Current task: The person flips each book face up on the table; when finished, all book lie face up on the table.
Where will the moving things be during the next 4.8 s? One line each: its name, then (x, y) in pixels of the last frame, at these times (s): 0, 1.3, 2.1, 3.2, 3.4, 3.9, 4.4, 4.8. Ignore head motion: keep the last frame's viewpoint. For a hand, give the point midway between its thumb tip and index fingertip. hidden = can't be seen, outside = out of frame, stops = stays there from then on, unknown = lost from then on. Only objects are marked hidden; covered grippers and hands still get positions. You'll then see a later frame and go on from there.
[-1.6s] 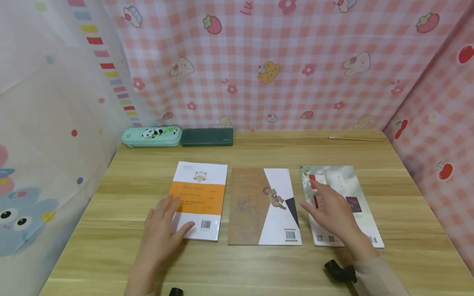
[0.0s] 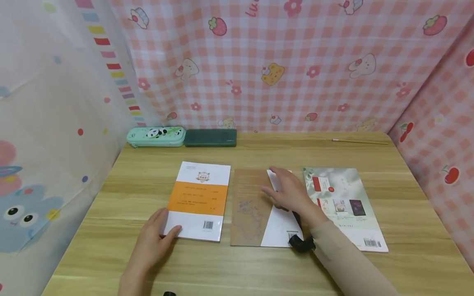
orange and white illustrated book: (199, 200) (199, 200) (199, 200) (197, 201) (197, 201) (194, 198) (192, 191) (190, 183)
left hand: (176, 213) (172, 218) (174, 222) (174, 223) (174, 223) (173, 225) (165, 223) (156, 217)
right hand: (263, 176) (246, 170) (233, 170) (225, 168) (225, 168) (224, 164) (224, 154) (223, 146)

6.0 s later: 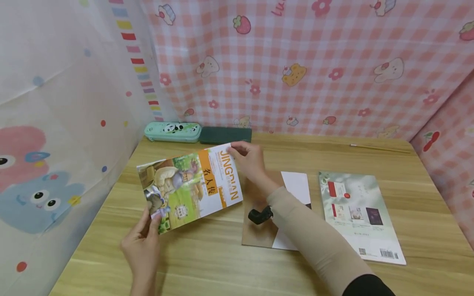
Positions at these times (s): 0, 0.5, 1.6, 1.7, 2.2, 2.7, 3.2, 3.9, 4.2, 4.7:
orange and white illustrated book: (193, 187) (196, 195) (199, 202) (200, 202) stops
left hand: (156, 208) (164, 213) (165, 194) (165, 192) (165, 185) (169, 187) (168, 193) (172, 206) (172, 211) (174, 216)
right hand: (227, 147) (220, 163) (230, 178) (232, 180) (237, 196) (236, 201) (235, 188) (235, 181) (232, 176) (230, 172)

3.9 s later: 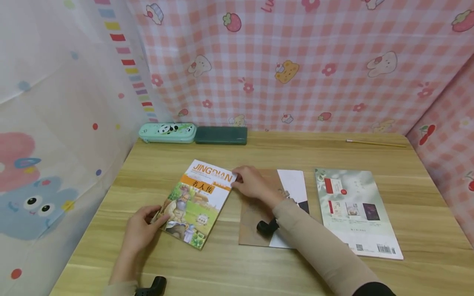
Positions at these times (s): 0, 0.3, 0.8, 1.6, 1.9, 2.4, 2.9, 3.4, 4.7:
left hand: (167, 208) (168, 212) (170, 217) (174, 211) (184, 208) (205, 209) (221, 211) (242, 219) (252, 223)
right hand: (231, 180) (227, 175) (226, 171) (229, 167) (234, 167) (245, 170) (261, 170) (274, 171) (289, 173)

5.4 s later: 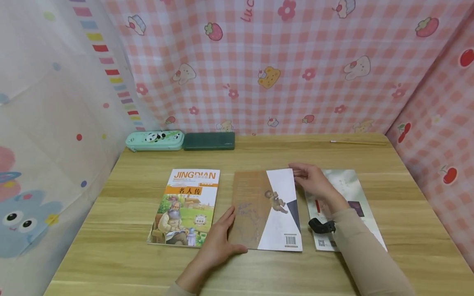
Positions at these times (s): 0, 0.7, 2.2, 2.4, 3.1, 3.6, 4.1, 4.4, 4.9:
brown and white da Vinci art book: (264, 209) (267, 206) (265, 184) (263, 184) (254, 190) (256, 196) stops
left hand: (240, 225) (240, 229) (230, 213) (230, 214) (221, 211) (224, 210) (225, 203) (222, 192) (224, 184)
right hand: (288, 171) (293, 174) (300, 147) (295, 144) (276, 152) (268, 162) (270, 169) (274, 178) (283, 194)

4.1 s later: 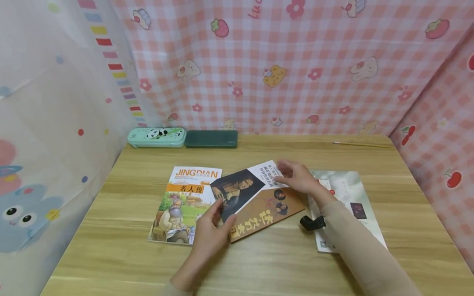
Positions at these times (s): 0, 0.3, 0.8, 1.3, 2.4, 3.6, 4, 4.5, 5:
brown and white da Vinci art book: (258, 199) (258, 200) (258, 200) (256, 200) (259, 204) (266, 205) stops
left hand: (228, 202) (225, 191) (226, 183) (227, 183) (236, 204) (243, 206) (262, 212) (282, 216) (300, 220)
right hand: (273, 169) (276, 178) (286, 194) (290, 194) (288, 183) (288, 176) (306, 176) (325, 173) (338, 171)

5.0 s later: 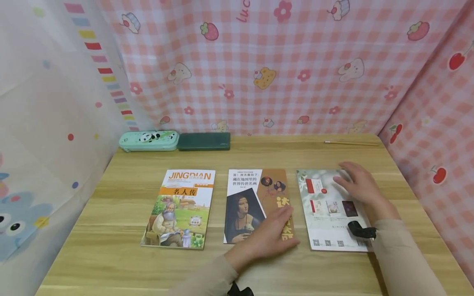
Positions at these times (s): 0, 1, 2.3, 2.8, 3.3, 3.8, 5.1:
white and pale green magazine: (335, 210) (335, 212) (337, 212) (336, 214) (337, 209) (338, 203) (331, 193)
right hand: (329, 170) (339, 175) (350, 178) (354, 179) (360, 177) (362, 169) (354, 157)

